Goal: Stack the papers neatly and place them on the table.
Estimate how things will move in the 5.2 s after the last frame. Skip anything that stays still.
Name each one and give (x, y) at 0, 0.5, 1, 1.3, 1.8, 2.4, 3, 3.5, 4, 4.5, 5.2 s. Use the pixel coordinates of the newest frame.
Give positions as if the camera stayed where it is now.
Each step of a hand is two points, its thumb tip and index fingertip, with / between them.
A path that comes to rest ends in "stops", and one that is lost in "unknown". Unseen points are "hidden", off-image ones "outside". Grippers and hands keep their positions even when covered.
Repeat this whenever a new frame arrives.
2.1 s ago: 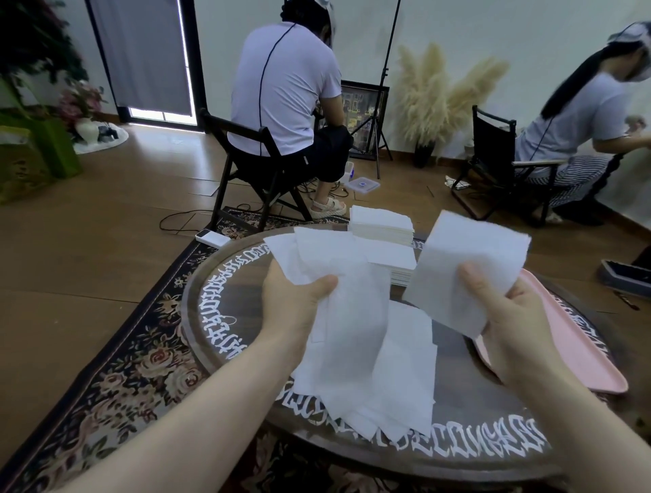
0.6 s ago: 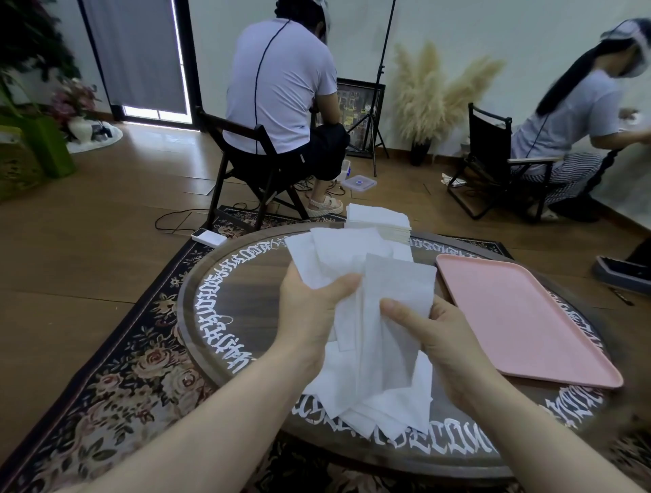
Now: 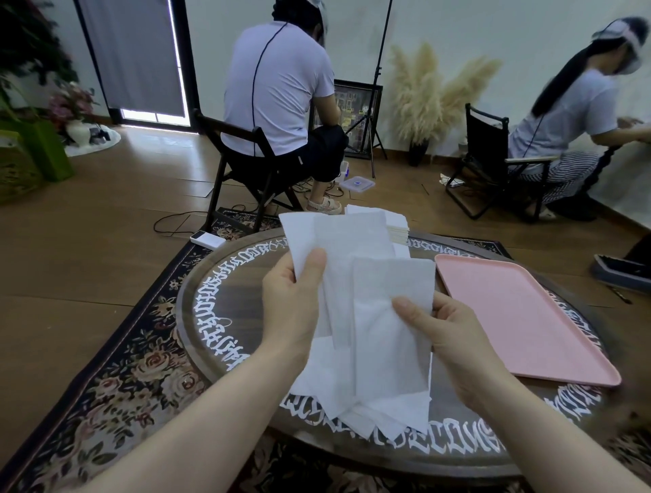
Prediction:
bunch of white paper napkins: (366, 305) (384, 283) (387, 320) (387, 324) (394, 323) (394, 325) (383, 314) (396, 298) (390, 315) (389, 316) (384, 319)
left hand: (324, 250)/(335, 257) (321, 262)/(323, 253) (360, 297)/(359, 274) (363, 294)/(360, 270) (382, 295)/(380, 277) (366, 282)/(377, 275) (359, 290)/(363, 269) (328, 270)/(350, 270) (361, 295)/(383, 281) (355, 290)/(380, 276) (360, 285)/(377, 273)
right hand: (398, 301)/(387, 294) (459, 261)/(442, 275) (415, 286)/(400, 287) (408, 298)/(396, 287) (411, 289)/(398, 280) (409, 289)/(399, 278) (402, 304)/(392, 289) (433, 278)/(418, 268) (409, 289)/(396, 283) (408, 289)/(395, 285) (401, 294)/(390, 288)

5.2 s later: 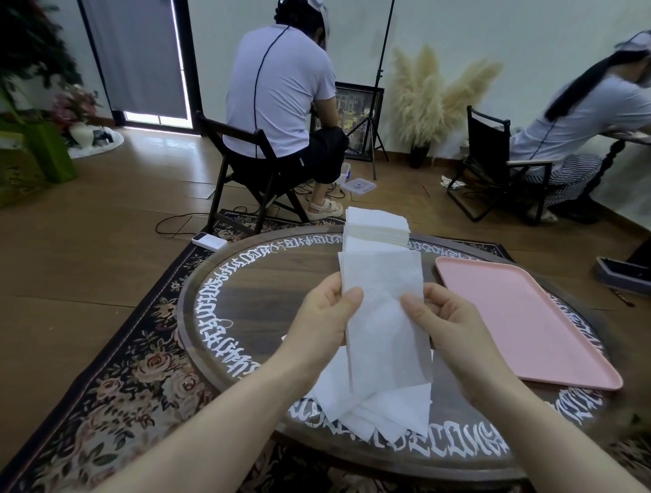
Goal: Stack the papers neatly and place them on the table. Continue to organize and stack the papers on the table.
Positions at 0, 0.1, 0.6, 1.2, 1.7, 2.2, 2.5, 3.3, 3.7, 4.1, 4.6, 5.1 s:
bunch of white paper napkins: (384, 321) (384, 320) (374, 283) (363, 352) (376, 297) (385, 238) (378, 251) stops
white paper napkin: hidden hidden hidden (387, 317) (387, 317) (387, 317) (387, 317) (387, 317) (387, 317) (385, 322) (410, 289) (384, 364)
left hand: (360, 287)/(377, 276) (354, 284)/(374, 276) (326, 279)/(326, 266) (323, 357)/(320, 358) (340, 281)/(334, 300) (355, 232)/(354, 245) (346, 242)/(348, 251) (356, 254)/(345, 239) (336, 402)/(331, 345) (336, 400)/(339, 363) (333, 413)/(342, 363) (338, 414)/(333, 346)
right hand: (402, 296)/(391, 290) (400, 295)/(393, 288) (400, 312)/(404, 310) (393, 365)/(395, 350) (406, 302)/(412, 316) (412, 247)/(411, 251) (407, 255)/(407, 260) (413, 266)/(420, 264) (426, 336)/(432, 343) (396, 316)/(403, 341) (426, 279)/(421, 275) (429, 363)/(430, 365)

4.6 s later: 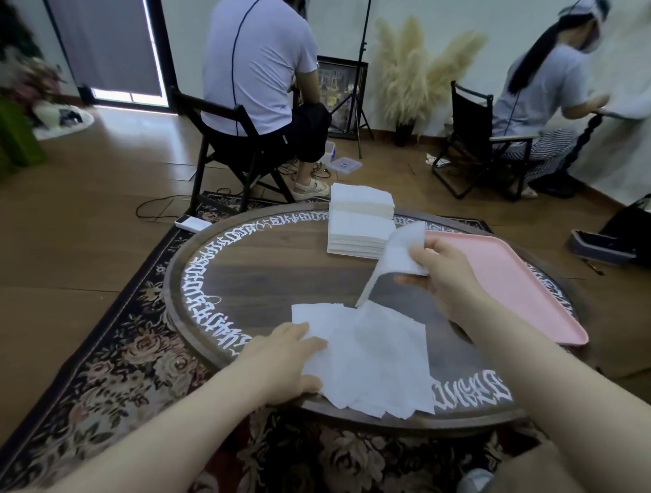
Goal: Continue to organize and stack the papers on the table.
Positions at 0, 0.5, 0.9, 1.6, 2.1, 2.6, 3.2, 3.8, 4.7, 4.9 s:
bunch of white paper napkins: (371, 351) (371, 351) (372, 338) (376, 267) (366, 256) (363, 254) (373, 259) (356, 276) (366, 302) (374, 302)
white paper napkin: (395, 259) (371, 332) hidden hidden hidden hidden hidden hidden hidden hidden
left hand: (323, 378)/(330, 332) (327, 378)/(321, 317) (328, 380)/(318, 316) (357, 241)/(357, 255) (325, 231)/(334, 212) (319, 222)/(325, 241) (334, 247)/(336, 258) (348, 235)/(342, 260) (362, 255)/(369, 265) (363, 254)/(370, 262)
right hand: (410, 249)/(405, 245) (413, 328)/(414, 330) (383, 321)/(380, 323) (399, 263)/(392, 252) (396, 265)/(383, 260) (406, 258)/(391, 264) (433, 236)/(417, 232) (408, 238)/(417, 239) (391, 277)/(387, 246) (404, 265)/(391, 252)

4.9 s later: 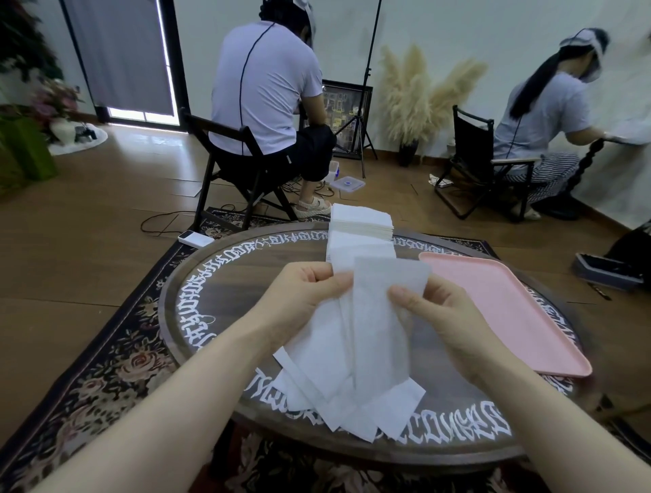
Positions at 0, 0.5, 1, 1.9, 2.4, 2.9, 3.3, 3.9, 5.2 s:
bunch of white paper napkins: (366, 327) (373, 326) (369, 327) (367, 330) (366, 310) (375, 288) (377, 293) (396, 299) (399, 304)
left hand: (354, 280)/(362, 287) (354, 276)/(373, 292) (357, 276)/(376, 294) (365, 291)/(376, 303) (352, 271)/(361, 273) (335, 267)/(317, 214) (342, 270)/(348, 231) (365, 262)/(372, 289) (373, 282)/(394, 279)
right hand: (395, 291)/(383, 277) (406, 278)/(395, 272) (397, 279)/(388, 271) (390, 288)/(388, 269) (388, 297)/(380, 291) (421, 276)/(400, 273) (407, 272)/(390, 265) (411, 270)/(378, 270) (405, 276)/(395, 268)

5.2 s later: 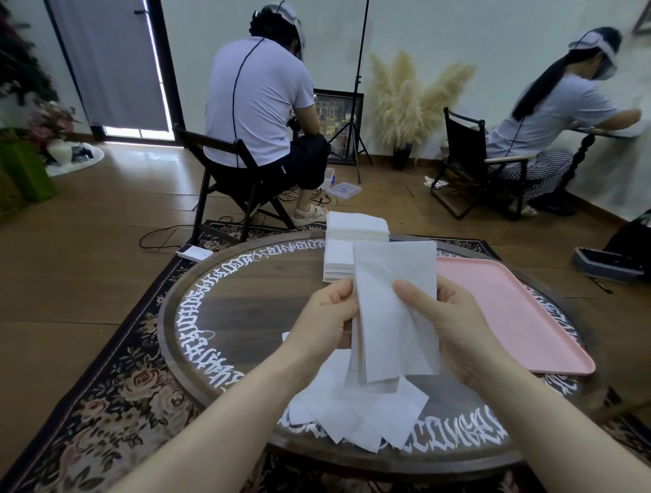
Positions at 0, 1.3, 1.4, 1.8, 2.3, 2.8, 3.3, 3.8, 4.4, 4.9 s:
bunch of white paper napkins: (396, 311) (383, 296) (379, 291) (365, 290) (417, 276) (376, 289) (381, 300) (389, 301) (389, 308) (388, 308)
left hand: (369, 291)/(390, 286) (356, 283)/(372, 278) (350, 279)/(369, 274) (328, 267)/(345, 267) (256, 263)/(268, 280) (322, 268)/(337, 277) (356, 285)/(331, 236) (353, 282)/(369, 273) (362, 281)/(381, 277) (370, 291)/(380, 281)
right hand: (400, 283)/(390, 275) (416, 263)/(399, 275) (412, 270)/(388, 288) (399, 283)/(382, 309) (441, 260)/(433, 258) (421, 266)/(409, 273) (406, 276)/(407, 279) (410, 276)/(401, 265) (397, 281)/(395, 276) (396, 282)/(395, 275)

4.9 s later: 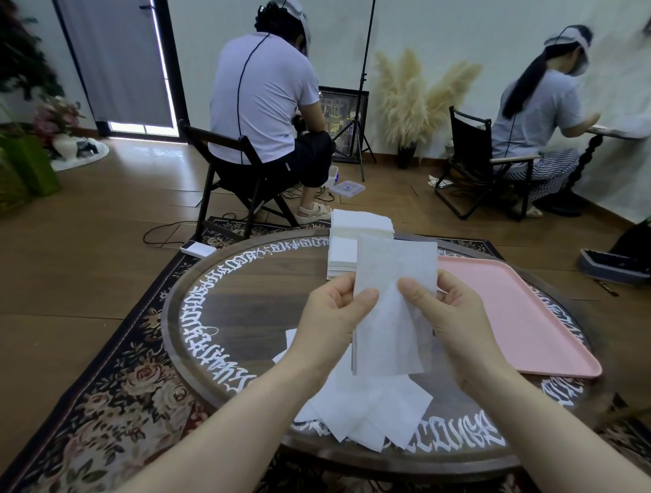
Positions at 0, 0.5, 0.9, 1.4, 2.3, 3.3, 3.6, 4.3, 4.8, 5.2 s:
bunch of white paper napkins: (395, 307) (379, 297) (362, 300) (356, 338) (364, 314) (364, 252) stops
bunch of white paper napkins: (359, 403) (359, 403) (359, 403) (359, 403) (359, 403) (359, 403) (359, 403) (359, 403) (359, 403) (364, 389)
left hand: (376, 290)/(386, 279) (351, 277)/(370, 272) (332, 272)/(331, 267) (318, 345)/(326, 337) (329, 317)/(329, 318) (334, 247)/(333, 244) (337, 242)/(330, 241) (339, 279)/(340, 240) (309, 437)/(313, 361) (341, 415)/(320, 357)
right hand: (403, 281)/(401, 274) (396, 285)/(409, 266) (380, 332)/(386, 334) (391, 346)/(397, 344) (393, 335)/(388, 326) (393, 259)/(397, 257) (394, 260)/(401, 257) (387, 290)/(388, 253) (406, 349)/(418, 339) (380, 379)/(387, 383)

